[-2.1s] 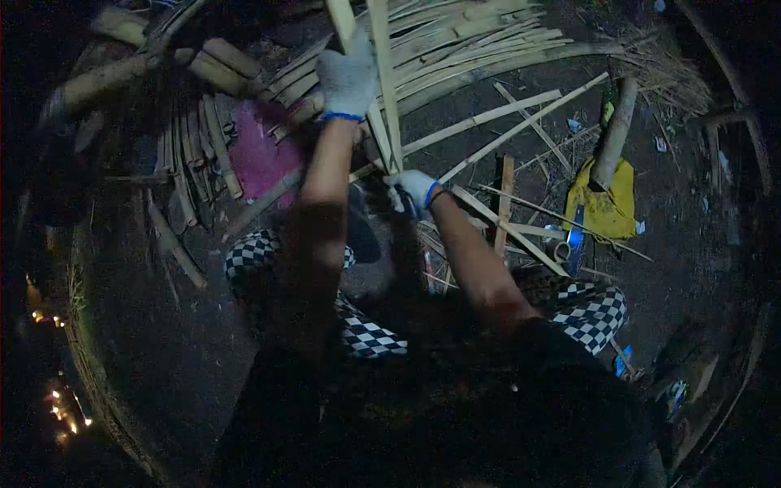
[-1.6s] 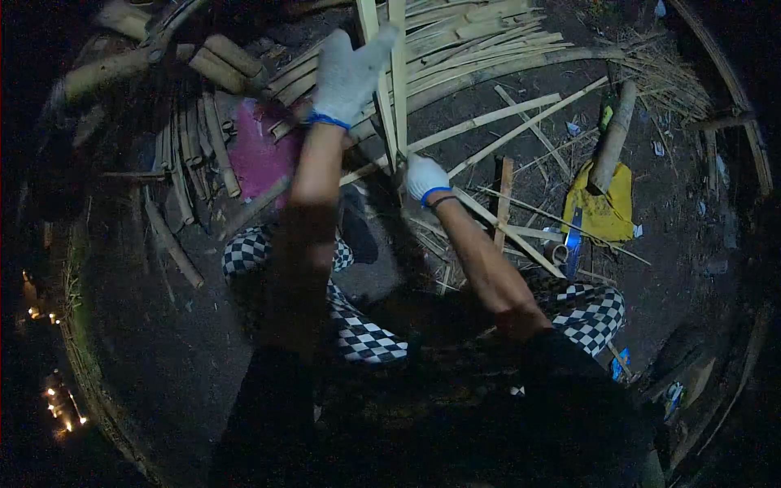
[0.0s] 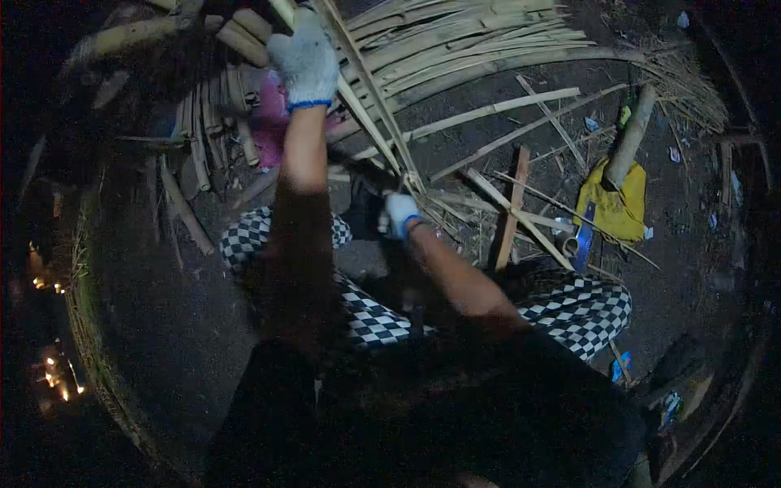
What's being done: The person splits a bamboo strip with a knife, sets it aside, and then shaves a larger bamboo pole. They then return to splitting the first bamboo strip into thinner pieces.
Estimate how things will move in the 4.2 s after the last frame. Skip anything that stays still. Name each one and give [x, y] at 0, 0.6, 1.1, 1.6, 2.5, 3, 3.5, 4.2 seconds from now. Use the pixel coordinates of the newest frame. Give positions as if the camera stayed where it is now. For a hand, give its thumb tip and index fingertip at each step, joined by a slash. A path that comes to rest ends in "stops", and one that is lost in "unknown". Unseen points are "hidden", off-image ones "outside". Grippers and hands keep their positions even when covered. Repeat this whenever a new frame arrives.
machete knife: [372, 183] [386, 173] [405, 160] [435, 189] [621, 103] [618, 118] [630, 128] [645, 144]
wide split bamboo pole: [342, 88] [297, 44] [237, 125] [54, 184] [645, 130] [617, 151] [619, 160] [630, 171]
thin bamboo strip: hidden [361, 46] [374, 45] [374, 45] [374, 45] [363, 56] [499, 56] [544, 113]
thin bamboo strip: [525, 129] [525, 129] [525, 129] [525, 129] [525, 129] [525, 129] [525, 129] [572, 112]
left hand: [312, 13]/[308, 29] [300, 8]/[318, 19] [157, 16]/outside unknown
right hand: [384, 201]/[381, 208] [462, 179]/[466, 178] [413, 189]/[421, 182] [463, 226]/[475, 214] [602, 148]/[603, 145] [602, 144]/[601, 159] [618, 148]/[611, 158] [639, 157]/[630, 162]

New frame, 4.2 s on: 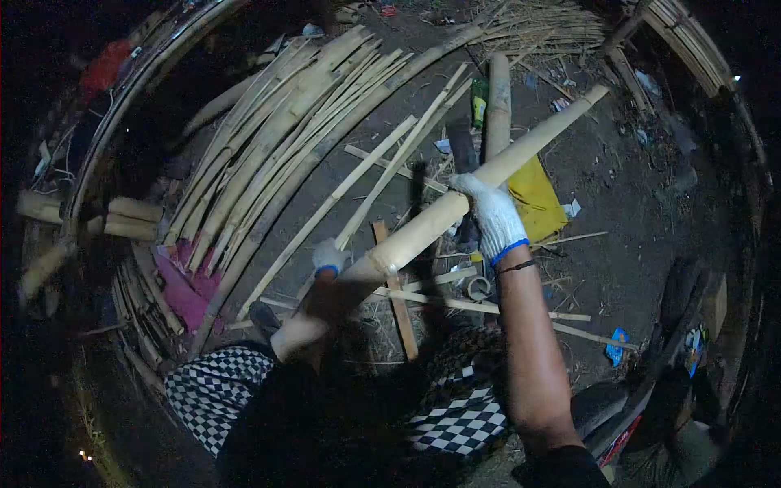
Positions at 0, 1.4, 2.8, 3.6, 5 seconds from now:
machete knife: [463, 152] [428, 146] [413, 158] [419, 155] [242, 123]
wide split bamboo pole: [458, 201] [424, 197] [423, 216] [419, 212] hidden
thin bamboo strip: [397, 165] [347, 200] [357, 217] [284, 121] hidden
thin bamboo strip: [409, 152] [346, 195] [354, 215] hidden hidden
left hand: [346, 251]/[335, 245] [266, 293]/[260, 285] [303, 259]/[296, 258] [257, 168]/[235, 151] unknown
right hand: [459, 176]/[456, 188] [422, 170]/[418, 180] [418, 183]/[418, 192] [417, 181]/[418, 190] [293, 218]/[297, 191]

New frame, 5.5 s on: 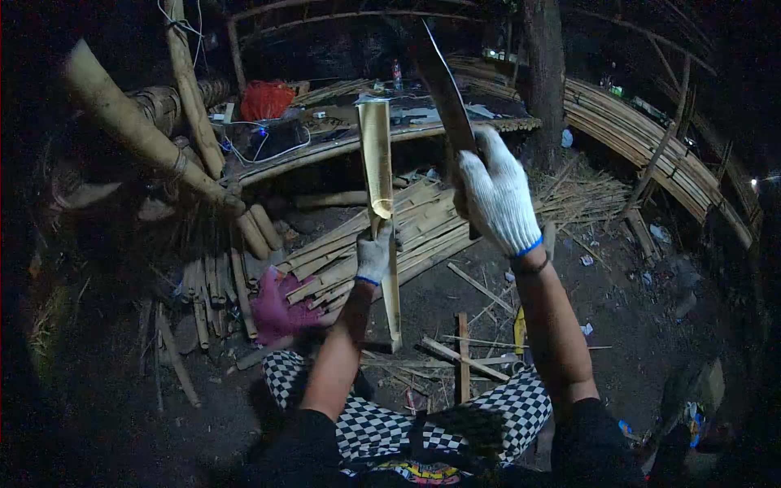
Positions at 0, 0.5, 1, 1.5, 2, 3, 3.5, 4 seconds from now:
machete knife: [448, 98] [398, 75] [390, 78] [388, 81] [389, 65] [375, 166] [366, 169] hidden
wide split bamboo pole: [383, 220] [399, 228] [398, 229] [395, 230] [393, 219] [378, 218] [385, 220] [397, 189]
left hand: [391, 221]/[394, 229] [404, 236]/[408, 245] [403, 238]/[407, 243] [403, 240]/[407, 245] [400, 233]/[404, 241] [402, 274]/[386, 269] [401, 285]/[392, 275] [401, 220]/[394, 232]
right hand: [467, 159]/[461, 147] [420, 130]/[432, 122] [409, 131]/[422, 124] [405, 130]/[419, 123] [392, 111]/[413, 116] [385, 187]/[390, 180] [400, 201]/[404, 193] [414, 170]/[406, 158]

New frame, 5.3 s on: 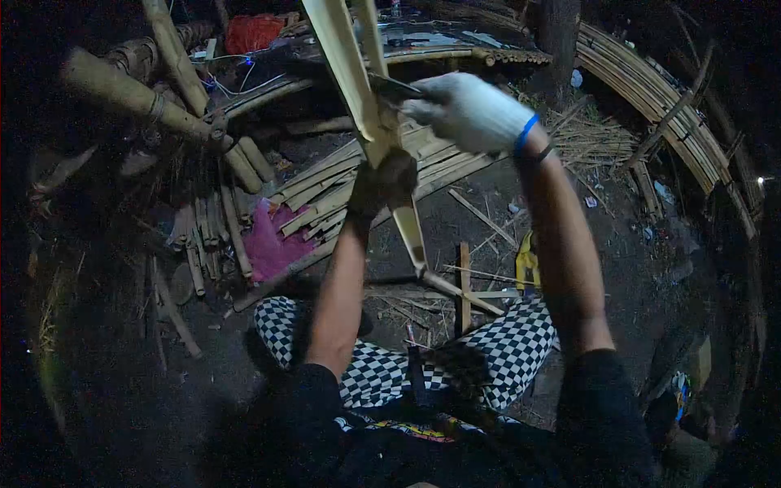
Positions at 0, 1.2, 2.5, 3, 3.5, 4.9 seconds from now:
machete knife: [388, 87] [403, 112] hidden hidden hidden [423, 191]
wide split bamboo pole: [378, 140] [400, 136] hidden hidden [383, 157] [432, 188]
left hand: [403, 161]/[406, 155] [411, 36]/[382, 56] unknown
right hand: [406, 109]/[415, 109] [433, 131]/[435, 131] unknown

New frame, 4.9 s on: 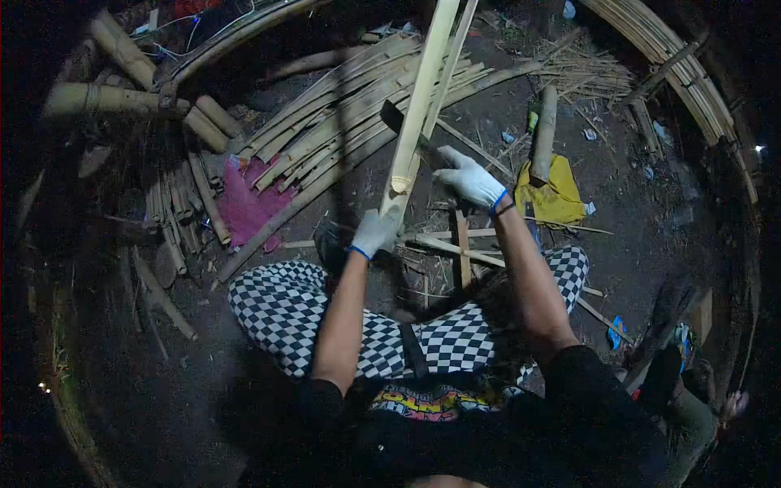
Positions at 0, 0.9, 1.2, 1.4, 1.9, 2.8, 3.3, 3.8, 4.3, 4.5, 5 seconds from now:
machete knife: [405, 129] [419, 126] [410, 130] [403, 129] [397, 119] [377, 206] [371, 234] [370, 233] [414, 245] [433, 251] outside
wide split bamboo pole: [415, 122] [460, 98] [466, 100] [451, 100] [426, 110] [336, 140] [339, 143] [334, 133] [249, 68] [224, 38] [385, 64]
narrow bamboo sliver: hidden hidden hidden hidden hidden hidden [364, 134] [414, 159] stops
left hand: [400, 215]/[389, 224] [402, 203]/[412, 197] [390, 210]/[393, 201] [397, 213]/[396, 204] [385, 208]/[380, 203] [348, 116]/[337, 123] [342, 115]/[348, 126] [334, 100]/[344, 120] outside outside [374, 145]/[375, 144]
right hand: [434, 173]/[434, 156] [426, 179]/[427, 194] [416, 188]/[425, 202] [420, 181]/[440, 195] [413, 162]/[426, 164] [391, 220]/[393, 215] [380, 234]/[382, 240] [386, 238]/[392, 242] [424, 251]/[428, 249] [447, 234]/[449, 238] [535, 55]/[527, 41]

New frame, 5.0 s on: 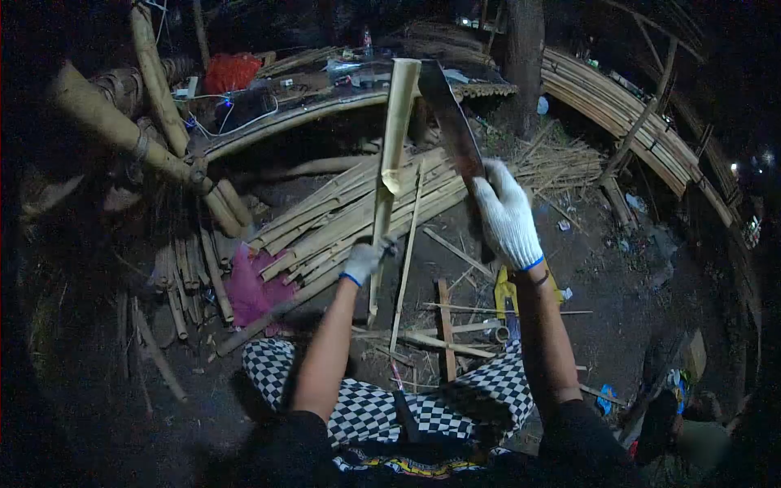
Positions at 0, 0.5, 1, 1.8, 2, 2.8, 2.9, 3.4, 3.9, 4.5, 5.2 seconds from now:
machete knife: [451, 124] [438, 28] [433, 27] [391, 51] [384, 56] [394, 63] [406, 68] [379, 67] [371, 111] [365, 149] [339, 103]
wide split bamboo pole: [390, 183] [404, 191] [400, 195] [374, 156] [379, 178] [390, 176] [392, 177] [392, 184] [376, 178] [361, 183] [359, 177]
left hand: [379, 246]/[379, 246] [393, 255]/[395, 252] [387, 252]/[386, 264] [382, 246]/[375, 245] [376, 258]/[372, 261] [398, 218]/[399, 231] [401, 216]/[402, 230] [339, 80]/[307, 52] [320, 77]/[298, 84] [299, 125]/[285, 132] [284, 118]/[278, 117]
right hand: [479, 180]/[476, 171] [464, 84]/[463, 72] [453, 80]/[457, 70] [399, 10]/outside [399, 87]/[405, 81] [410, 96]/[421, 102] [413, 93]/[426, 97] [410, 78]/[426, 102] [406, 89]/[412, 95] [385, 133]/[405, 148] [396, 130]/[399, 136]

